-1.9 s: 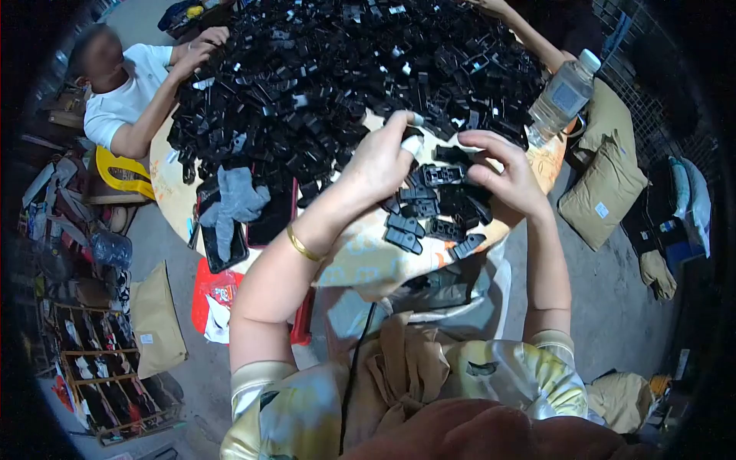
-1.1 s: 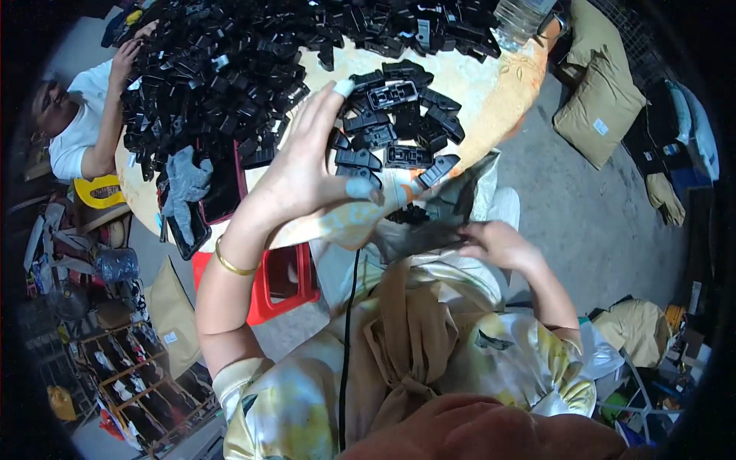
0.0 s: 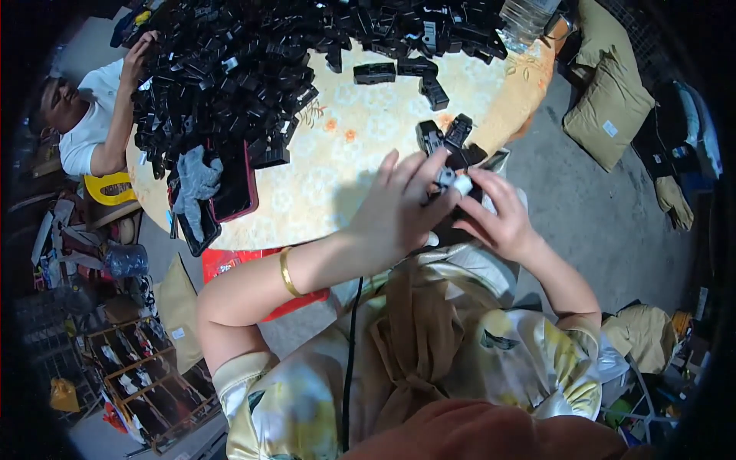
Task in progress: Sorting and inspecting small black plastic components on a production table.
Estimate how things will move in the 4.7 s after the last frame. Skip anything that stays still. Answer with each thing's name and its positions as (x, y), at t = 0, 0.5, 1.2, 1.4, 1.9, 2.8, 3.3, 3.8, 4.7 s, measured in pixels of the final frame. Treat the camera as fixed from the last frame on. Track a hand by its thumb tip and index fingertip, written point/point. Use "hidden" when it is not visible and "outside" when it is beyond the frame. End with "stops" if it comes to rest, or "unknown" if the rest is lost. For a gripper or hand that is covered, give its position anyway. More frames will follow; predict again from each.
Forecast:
small handful of black plastic buckles: (408, 76) (408, 76) (431, 127) (442, 175) hidden hidden hidden hidden hidden
black plastic buckle: hidden hidden hidden hidden hidden (342, 26) (302, 33) (294, 31) (385, 105)
left hand: (425, 231)/(451, 193) (422, 244)/(429, 236) (395, 122)/(416, 97) (419, 159)/(439, 136) (443, 202)/(457, 188) (311, 104)/(307, 90) (315, 54)/(312, 37) (310, 49)/(310, 29) (384, 117)/(400, 95)
right hand: (460, 225)/(462, 197) (485, 216)/(483, 211) (437, 131)/(430, 105) (458, 170)/(457, 146) (495, 175)/(486, 165) (344, 36)/(345, 21) (329, 37)/(327, 21) (326, 38)/outside outside

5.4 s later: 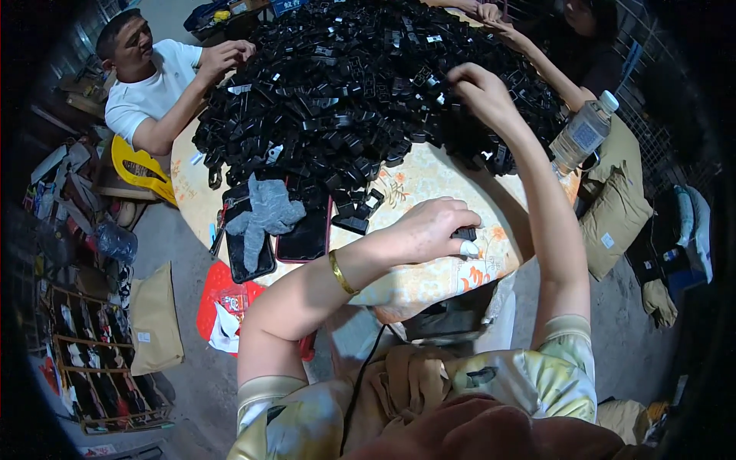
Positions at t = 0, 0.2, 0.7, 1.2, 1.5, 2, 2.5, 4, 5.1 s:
black plastic buckle: (465, 233) (463, 238) (469, 255) stops
black plastic buckle: hidden hidden (432, 157) (433, 142) (441, 143) (434, 133) (436, 136) (459, 222) (459, 222)
left hand: (469, 245)/(474, 225) (471, 227)/(469, 213) (422, 147)/(433, 140) (428, 151)/(422, 130) (428, 153)/(422, 134) (425, 150)/(419, 130) (423, 145)/(420, 126) (436, 152)/(429, 139) (430, 151)/(429, 126)
right hand: (456, 88)/(450, 78) (485, 151)/(489, 141) (442, 179)/(442, 166) (453, 137)/(444, 115) (452, 133)/(448, 116) (442, 146)/(439, 129) (445, 142)/(446, 131) (442, 121)/(434, 108) (443, 147)/(438, 125)

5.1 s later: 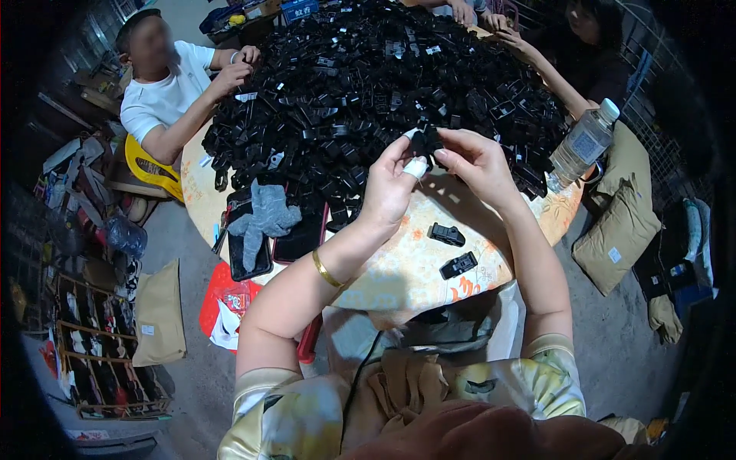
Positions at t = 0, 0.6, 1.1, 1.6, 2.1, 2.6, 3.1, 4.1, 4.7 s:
black plastic buckle: (427, 143) (419, 151) (438, 191) (451, 247) stops
black plastic buckle: hidden hidden hidden hidden hidden (419, 117) (421, 141) (410, 151) (420, 162)
left hand: (422, 161)/(422, 136) (423, 160)/(423, 142) (444, 199)/(441, 178) (427, 197)/(432, 176) (425, 197)/(430, 187) (419, 161)/(418, 162) (403, 150)/(404, 139) (416, 149)/(411, 145) (430, 173)/(416, 154)
right hand: (434, 156)/(432, 135) (428, 168)/(429, 142) (470, 150)/(475, 138) (443, 186)/(422, 162) (401, 101)/(411, 87) (417, 124)/(413, 103) (425, 143)/(432, 135) (455, 123)/(459, 108) (436, 159)/(421, 141)

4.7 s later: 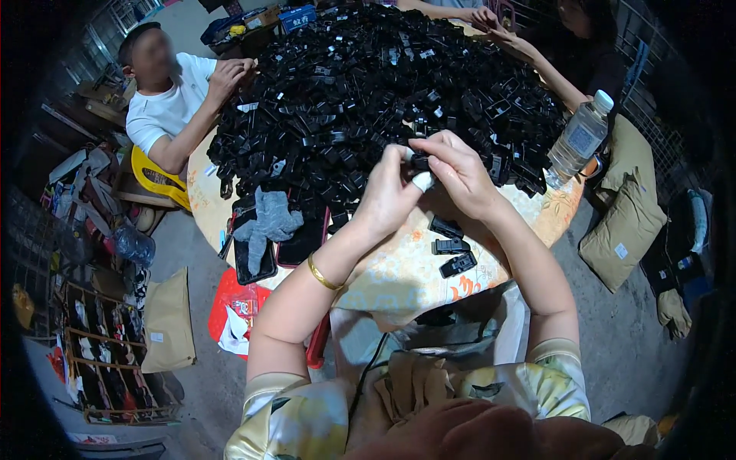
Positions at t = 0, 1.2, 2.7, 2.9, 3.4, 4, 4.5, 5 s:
black plastic buckle: (416, 163) (406, 172) (427, 239) stops
black plastic buckle: hidden hidden (393, 149) (403, 148) (411, 146) (408, 147) (403, 157) (410, 218)
left hand: (428, 174)/(414, 156) (409, 163)/(404, 143) (384, 145)/(397, 137) (396, 148)/(406, 132) (408, 157)/(405, 130) (412, 158)/(405, 132) (414, 162)/(411, 149) (428, 168)/(428, 153)
right hand: (433, 160)/(417, 142) (443, 143)/(442, 118) (420, 149)/(438, 144) (420, 157)/(431, 150) (431, 159)/(429, 141) (425, 160)/(428, 143) (455, 138)/(455, 124) (434, 161)/(426, 140)

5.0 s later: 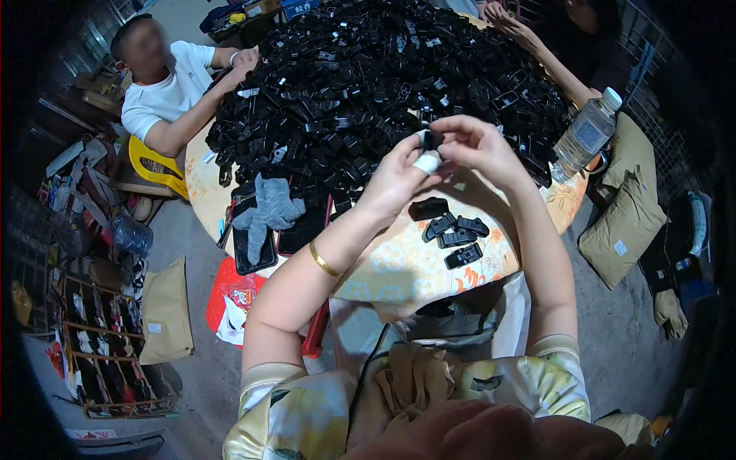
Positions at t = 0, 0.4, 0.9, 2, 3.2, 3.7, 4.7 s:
black plastic buckle: (429, 140) (418, 152) (416, 140) (441, 191) (441, 213) stops
left hand: (436, 158)/(435, 143) (411, 147)/(420, 143) (401, 141)/(410, 131) (449, 195)/(451, 176) (411, 141)/(411, 146) (415, 140)/(420, 126) (403, 136)/(417, 131)
right hand: (441, 151)/(433, 130) (411, 103)/(409, 89) (436, 123)/(431, 115) (439, 120)/(435, 108) (448, 152)/(447, 139) (450, 125)/(447, 110) (442, 152)/(434, 127)

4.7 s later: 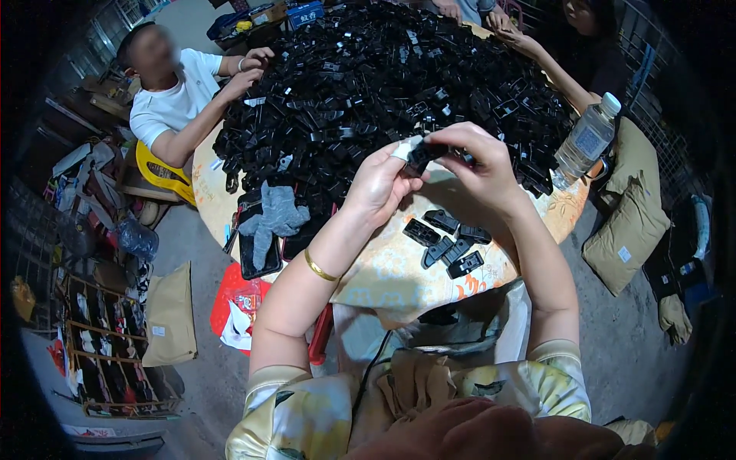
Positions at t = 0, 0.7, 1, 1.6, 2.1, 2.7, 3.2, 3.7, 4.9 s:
black plastic buckle: (421, 156) (430, 170) (442, 212) (447, 220) (447, 220) (447, 220) (447, 220) (447, 220) hidden
black plastic buckle: hidden hidden (444, 155) (441, 146) (425, 141) (436, 174) (424, 175) (445, 195) hidden
black plastic buckle: hidden hidden hidden hidden hidden hidden hidden (471, 158) (447, 202)
left hand: (405, 144)/(419, 140) (430, 181)/(436, 168) (448, 216)/(450, 200) (435, 184)/(436, 157) (409, 154)/(423, 143) (434, 167)/(442, 167) (437, 181)/(439, 164) (442, 201)/(444, 184) (450, 210)/(450, 191)
right hand: (442, 160)/(434, 135) (454, 147)/(450, 109) (447, 168)/(453, 152) (435, 133)/(435, 124) (449, 144)/(444, 122) (446, 176)/(434, 161) (443, 185)/(440, 170) (470, 146)/(475, 137) (411, 152)/(402, 132)

